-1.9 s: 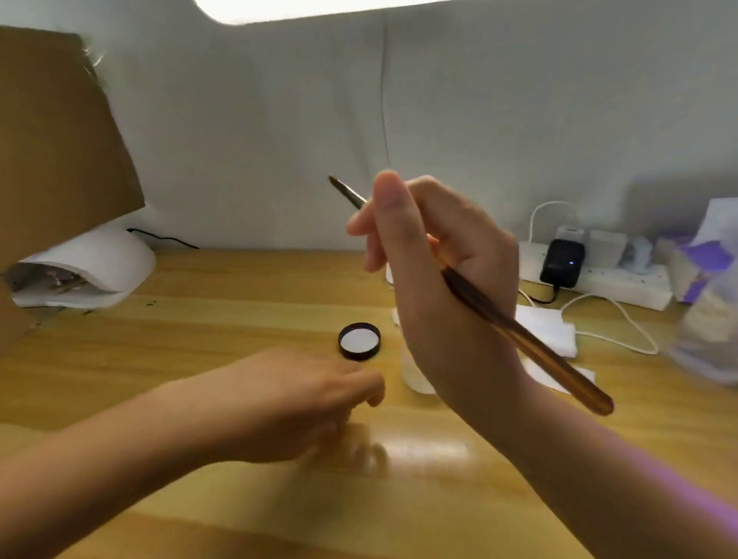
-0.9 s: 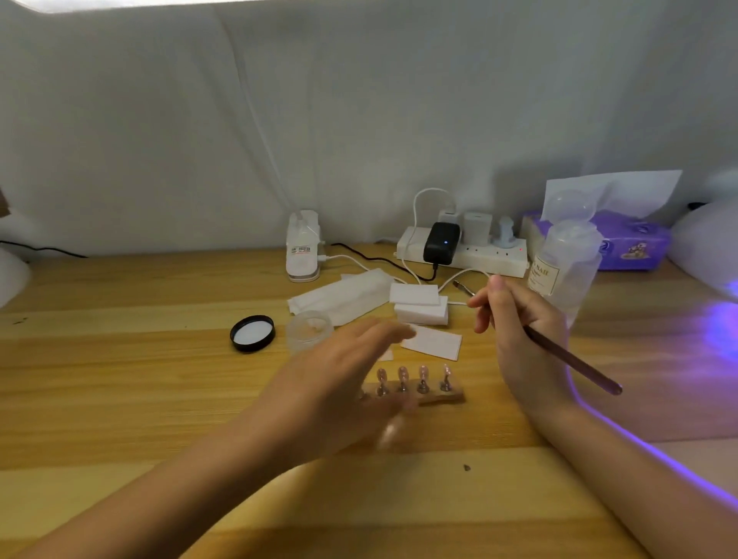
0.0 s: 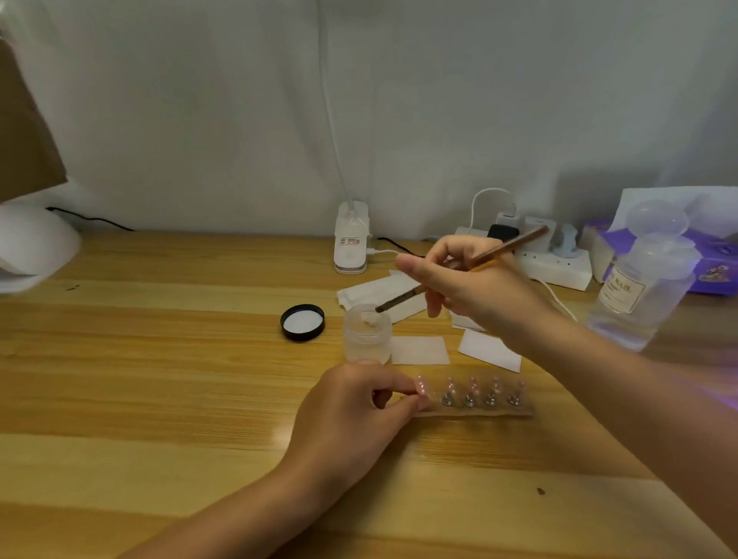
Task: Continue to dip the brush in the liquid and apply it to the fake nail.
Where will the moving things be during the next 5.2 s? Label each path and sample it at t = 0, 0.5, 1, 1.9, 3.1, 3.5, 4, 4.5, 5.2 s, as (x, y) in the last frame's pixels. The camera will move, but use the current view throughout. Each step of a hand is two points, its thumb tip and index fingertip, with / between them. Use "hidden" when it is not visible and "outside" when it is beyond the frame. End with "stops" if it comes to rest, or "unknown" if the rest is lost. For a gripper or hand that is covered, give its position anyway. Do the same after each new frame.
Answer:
brown-handled nail brush: (464, 267) (382, 286) (385, 285) (453, 270) (580, 449) (572, 445) (601, 448) (574, 442) (572, 435)
larger pink fake nail on metal stand: (421, 388) (419, 386) (419, 387) (424, 392) (429, 400) (429, 402) (428, 398) stops
left hand: (433, 400)/(439, 394) (433, 396)/(431, 402) (432, 394)/(431, 401) (425, 399)/(419, 401) (428, 410)/(448, 405) (427, 414)/(445, 411) (423, 407)/(443, 409) (430, 404)/(446, 404) (423, 401)/(444, 393)
right hand: (397, 253)/(415, 273) (324, 304)/(369, 299) (331, 295)/(373, 295) (410, 246)/(431, 268) (527, 375)/(470, 403) (521, 379)/(466, 402) (539, 372)/(494, 432) (521, 377)/(465, 410) (520, 376)/(471, 405)

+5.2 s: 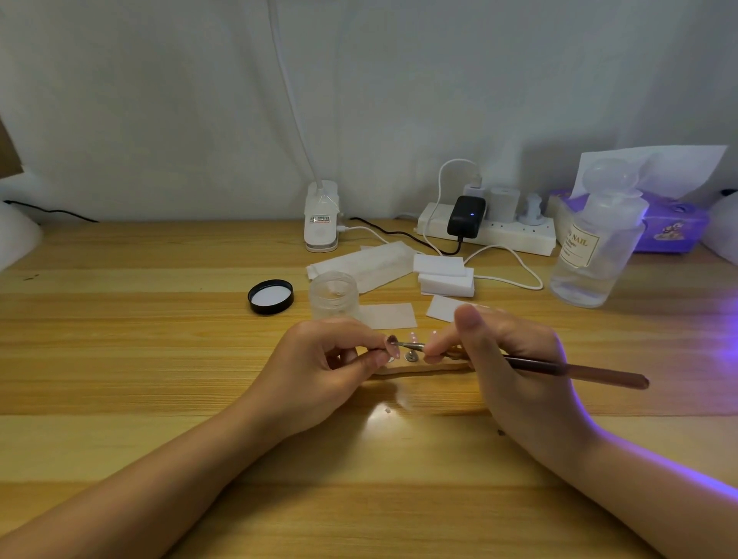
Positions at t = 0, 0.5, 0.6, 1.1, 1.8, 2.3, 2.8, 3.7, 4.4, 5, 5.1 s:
brown-handled nail brush: (519, 362) (550, 363) (532, 364) (547, 369) (537, 369) (520, 369) (554, 363) (525, 390) (527, 375) (513, 372) (512, 385)
right hand: (467, 309)/(427, 348) (510, 299)/(447, 348) (492, 304)/(436, 340) (500, 307)/(446, 370) (489, 306)/(438, 365) (463, 309)/(423, 350) (491, 297)/(455, 323) (473, 320)/(430, 376) (482, 309)/(439, 361) (461, 314)/(434, 361) (454, 318)/(421, 368)

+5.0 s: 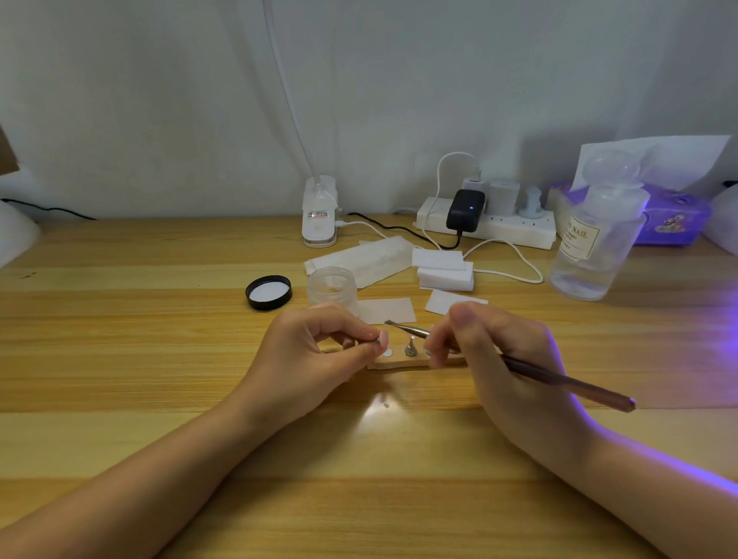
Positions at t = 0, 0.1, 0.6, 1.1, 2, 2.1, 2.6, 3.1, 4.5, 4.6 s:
brown-handled nail brush: (512, 364) (511, 378) (510, 373) (509, 363) (507, 368) (502, 372) (513, 365) (514, 359) (533, 370) (522, 370)
right hand: (459, 306)/(432, 354) (452, 310)/(420, 362) (455, 308)/(422, 360) (457, 305)/(426, 353) (455, 309)/(426, 349) (442, 314)/(419, 355) (456, 305)/(430, 350) (465, 303)/(429, 351) (468, 304)/(438, 369) (463, 304)/(432, 355)

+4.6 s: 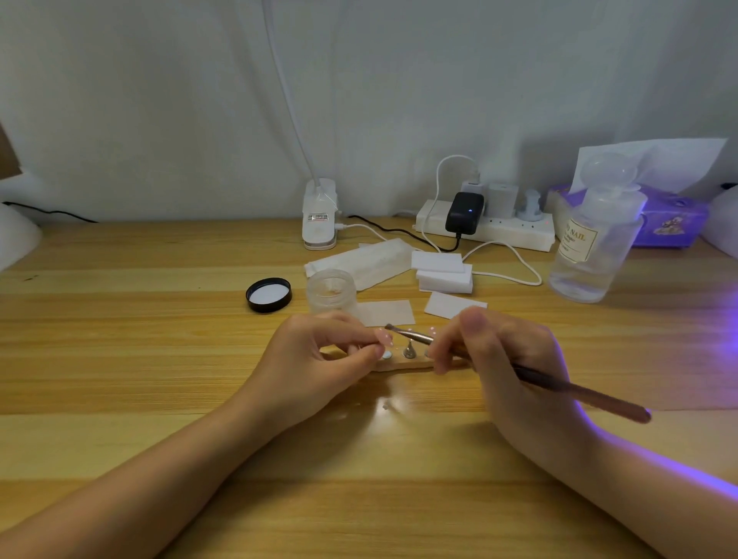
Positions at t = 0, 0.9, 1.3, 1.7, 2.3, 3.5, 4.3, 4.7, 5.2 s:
brown-handled nail brush: (519, 371) (537, 360) (488, 341) (467, 349) (464, 355) (514, 306) (343, 239) (343, 245) (353, 226)
smaller pink fake nail on metal stand: (409, 345) (409, 345) (409, 345) (409, 345) (409, 345) (354, 298) (303, 278) (306, 279) (314, 284)
left hand: (385, 351)/(400, 341) (382, 344)/(393, 334) (394, 345)/(393, 340) (396, 351)/(392, 318) (400, 355)/(391, 322) (362, 314)/(371, 296) (310, 291)/(314, 275) (312, 292)/(316, 277) (320, 293)/(323, 279)
right hand: (460, 306)/(430, 357) (476, 300)/(446, 362) (415, 317)/(423, 297) (405, 338)/(408, 311) (404, 342)/(405, 317) (454, 281)/(422, 276) (296, 249)/(325, 252) (304, 260)/(324, 261) (310, 232)/(330, 241)

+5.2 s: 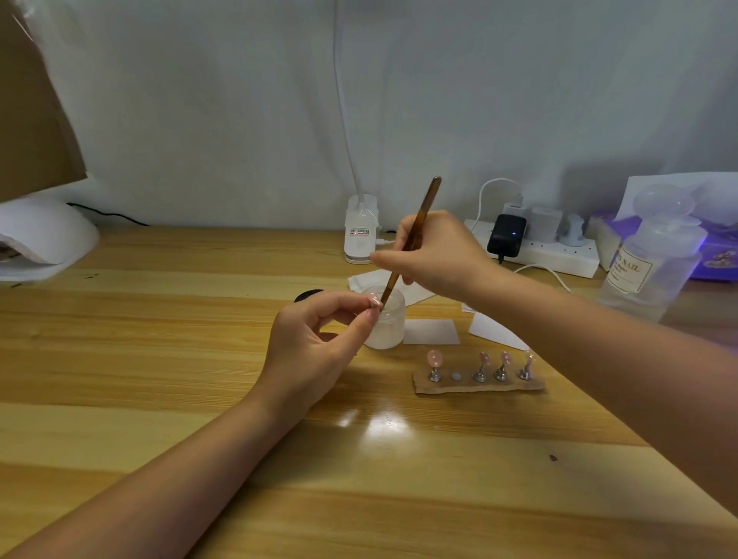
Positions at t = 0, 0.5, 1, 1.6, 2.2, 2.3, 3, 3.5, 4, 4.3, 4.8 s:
brown-handled nail brush: (409, 247) (455, 249) (501, 243) (591, 388) (604, 400) (608, 399) (607, 387) (573, 401) (563, 402) (577, 405) (588, 411)
smaller pink fake nail on metal stand: (375, 302) (390, 317) (397, 322) (429, 350) (430, 351) (430, 352) (428, 350) (426, 348) stops
left hand: (380, 312)/(384, 298) (395, 330)/(402, 317) (397, 334)/(408, 320) (431, 362)/(447, 349) (430, 362)/(447, 348) (428, 362)/(446, 349) (427, 357)/(441, 343) (427, 357)/(437, 343) (427, 359)/(434, 346) stops
right hand: (366, 250)/(387, 260) (424, 235)/(439, 255) (468, 216)/(474, 242) (540, 328)/(492, 355) (558, 332)/(500, 374) (557, 335)/(506, 378) (569, 329)/(507, 366) (539, 337)/(479, 357) (528, 339)/(467, 357) (543, 337)/(478, 364) (542, 345)/(484, 353)

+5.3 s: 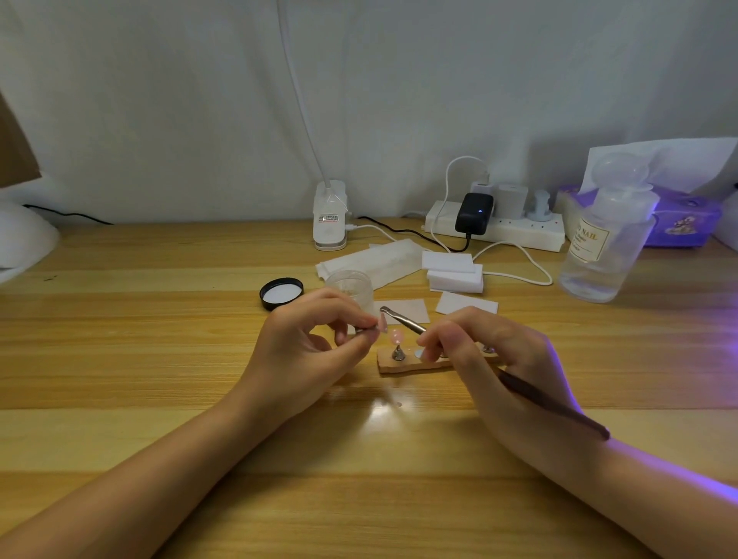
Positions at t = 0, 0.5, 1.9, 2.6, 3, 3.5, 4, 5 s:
brown-handled nail brush: (498, 373) (502, 372) (516, 380) (508, 373) (519, 385) (509, 386) (504, 388) (529, 376)
left hand: (380, 335)/(387, 323) (382, 333)/(388, 323) (383, 331)/(389, 321) (383, 335)/(388, 324) (383, 335)/(387, 326) (383, 335)/(388, 327) (378, 333)/(390, 313) (369, 327)/(393, 309)
right hand: (439, 324)/(414, 338) (457, 310)/(421, 341) (463, 318)/(427, 366) (455, 316)/(423, 343) (469, 317)/(424, 365) (462, 321)/(418, 375) (457, 319)/(410, 368) (471, 313)/(431, 357)

